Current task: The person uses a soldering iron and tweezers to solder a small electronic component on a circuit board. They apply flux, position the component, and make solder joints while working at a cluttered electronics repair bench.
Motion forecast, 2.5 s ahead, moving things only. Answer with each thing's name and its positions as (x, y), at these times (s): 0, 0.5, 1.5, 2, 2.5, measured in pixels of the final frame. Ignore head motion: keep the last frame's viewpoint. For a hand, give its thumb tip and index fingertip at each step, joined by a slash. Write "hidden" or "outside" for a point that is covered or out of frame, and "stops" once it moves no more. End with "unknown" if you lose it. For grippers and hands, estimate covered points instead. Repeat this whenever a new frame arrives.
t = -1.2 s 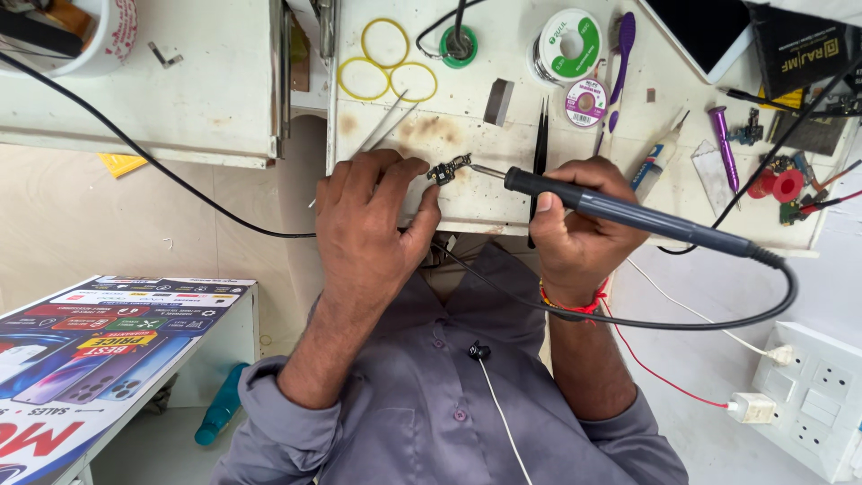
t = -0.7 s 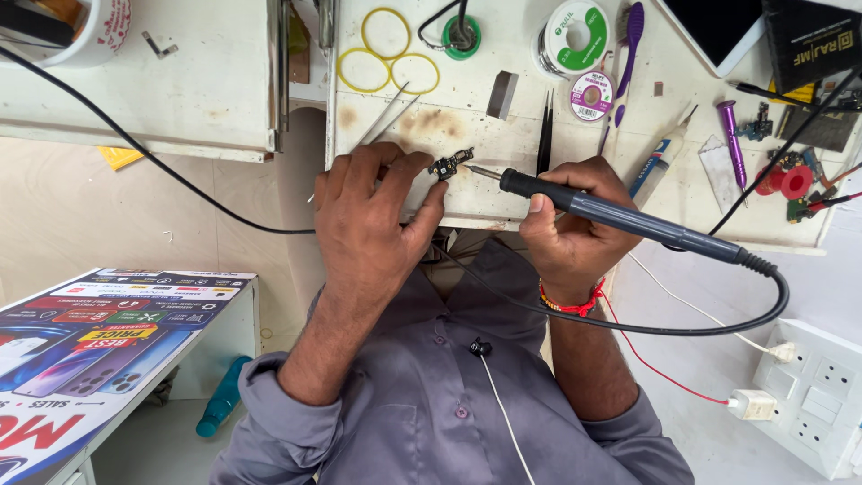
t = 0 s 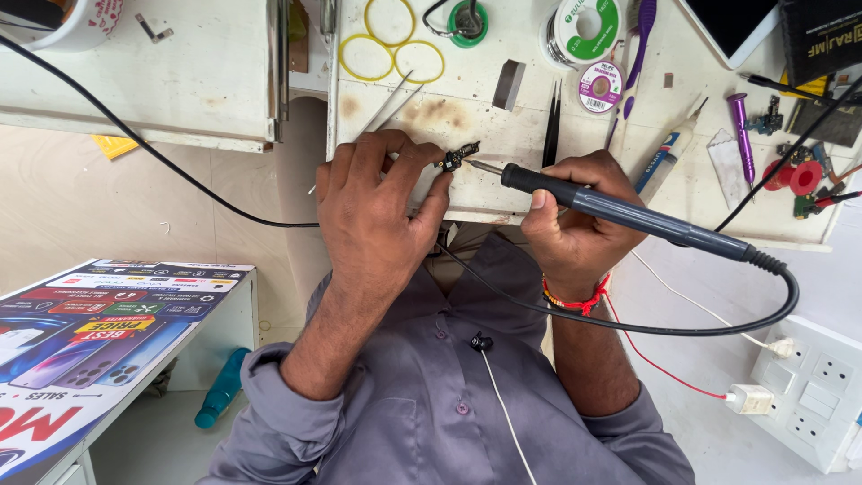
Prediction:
left hand: (444, 179)/(432, 150) (444, 179)/(434, 150) (445, 179)/(434, 149) (421, 169)/(416, 170) (531, 432)/(544, 421)

